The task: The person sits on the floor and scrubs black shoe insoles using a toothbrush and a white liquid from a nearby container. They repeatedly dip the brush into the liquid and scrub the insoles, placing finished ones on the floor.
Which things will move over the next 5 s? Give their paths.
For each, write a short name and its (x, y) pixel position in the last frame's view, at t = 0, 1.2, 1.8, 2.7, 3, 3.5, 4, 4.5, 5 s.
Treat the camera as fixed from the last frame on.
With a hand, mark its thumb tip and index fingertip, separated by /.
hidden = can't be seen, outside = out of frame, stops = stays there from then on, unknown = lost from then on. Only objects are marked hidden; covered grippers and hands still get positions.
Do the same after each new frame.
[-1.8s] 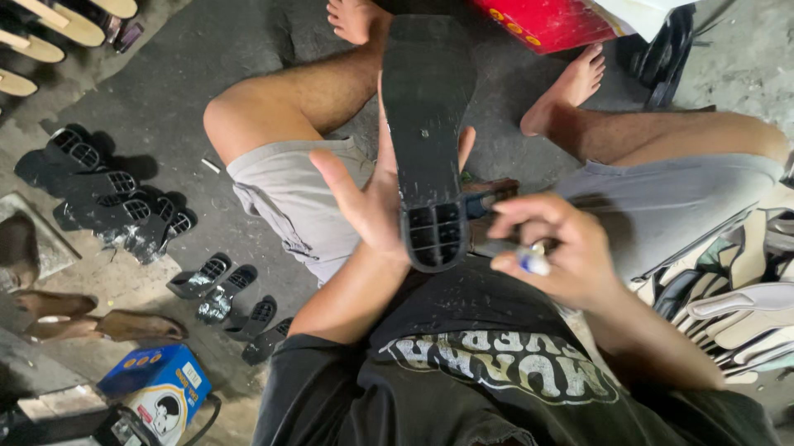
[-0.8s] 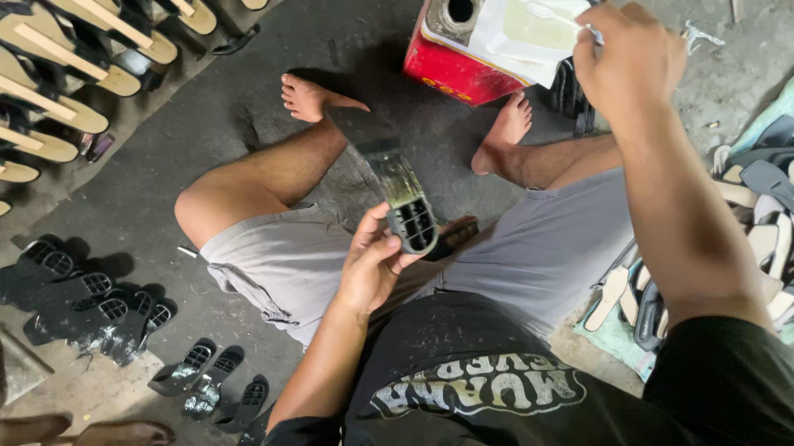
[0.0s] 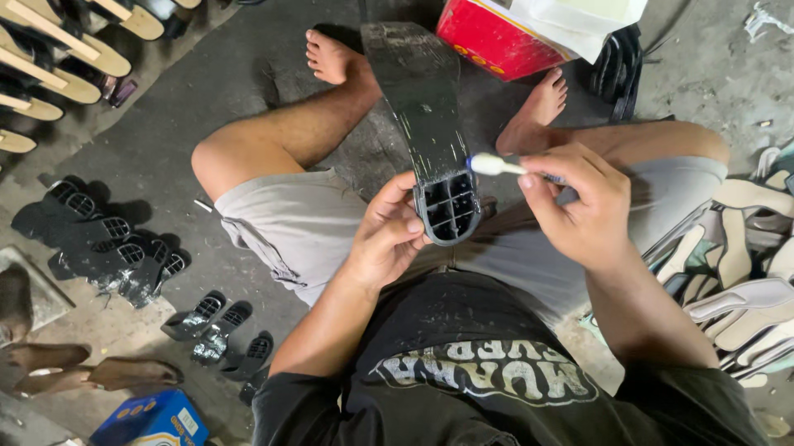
white toothbrush: (515, 168) (484, 186) (463, 142) (432, 109) (424, 118) (489, 65) outside outside outside
black shoe insole: (428, 130) (403, 254) (167, 254) (222, 306) (242, 368) (215, 399) hidden hidden hidden
left hand: (416, 223)/(423, 177) (448, 219)/(413, 209) (250, 252)/(222, 224) (197, 324)/(211, 312) (208, 390)/(221, 362) (237, 325)/(247, 334) (320, 172)/(249, 150) (342, 166)/(271, 148) (419, 141)/(340, 97)
right hand: (526, 179)/(529, 170) (493, 198)/(498, 191) (477, 149)/(477, 143) (428, 114)/(431, 111) (423, 121)/(424, 115) (486, 87)/(487, 78) outside outside outside

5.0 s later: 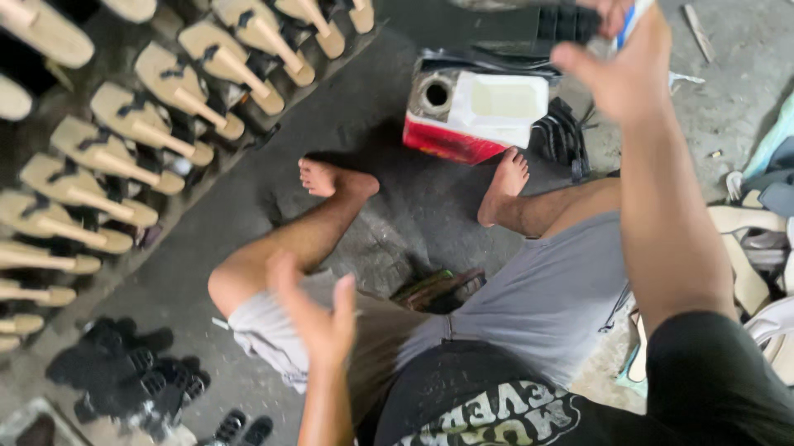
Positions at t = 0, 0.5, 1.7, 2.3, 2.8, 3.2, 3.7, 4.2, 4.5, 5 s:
white toothbrush: (633, 20) (546, 134) (437, 223) (429, 240) (426, 277) (440, 232) (521, 134) (523, 145) (424, 254) (419, 238)
black shoe insole: (494, 25) (347, 263) (401, 299) (388, 304) (376, 309) (376, 315) (379, 283) (376, 270) (388, 254) (406, 270)
left hand: (353, 279)/(281, 258) (295, 241)/(361, 209) (322, 280)/(400, 241) (308, 286)/(393, 249) (290, 293)/(375, 255) (287, 294)/(380, 258) (323, 260)/(382, 242) (305, 271)/(373, 244) (293, 272)/(372, 226) (300, 282)/(392, 235)
right hand: (556, 65)/(602, 42) (554, 160)/(564, 150) (449, 236)/(449, 229) (452, 251)/(450, 246) (454, 263)/(451, 264) (468, 240)/(465, 235) (526, 142)/(524, 136) (542, 154)/(537, 145) (450, 251)/(446, 239) (450, 250)/(443, 241)

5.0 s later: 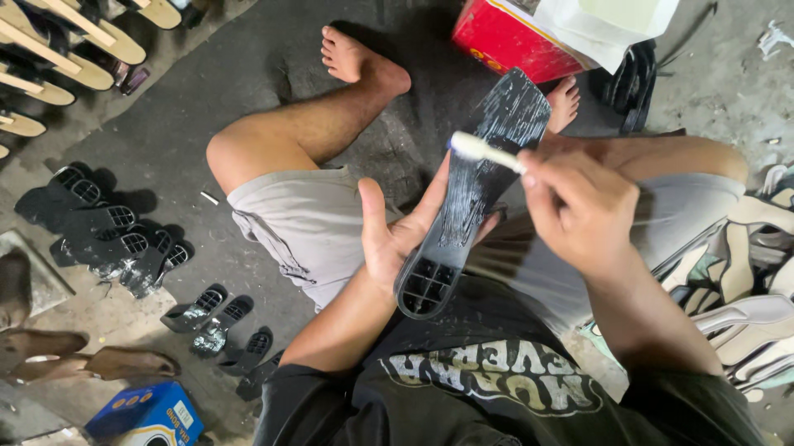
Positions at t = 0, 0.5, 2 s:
white toothbrush: (499, 157) (457, 253) (561, 138)
black shoe insole: (474, 192) (447, 161) (440, 115)
left hand: (349, 180)/(463, 148) (318, 205)/(423, 132) (444, 202)/(448, 139)
right hand: (534, 179)/(529, 166) (484, 244)/(484, 242) (560, 163)/(574, 138)

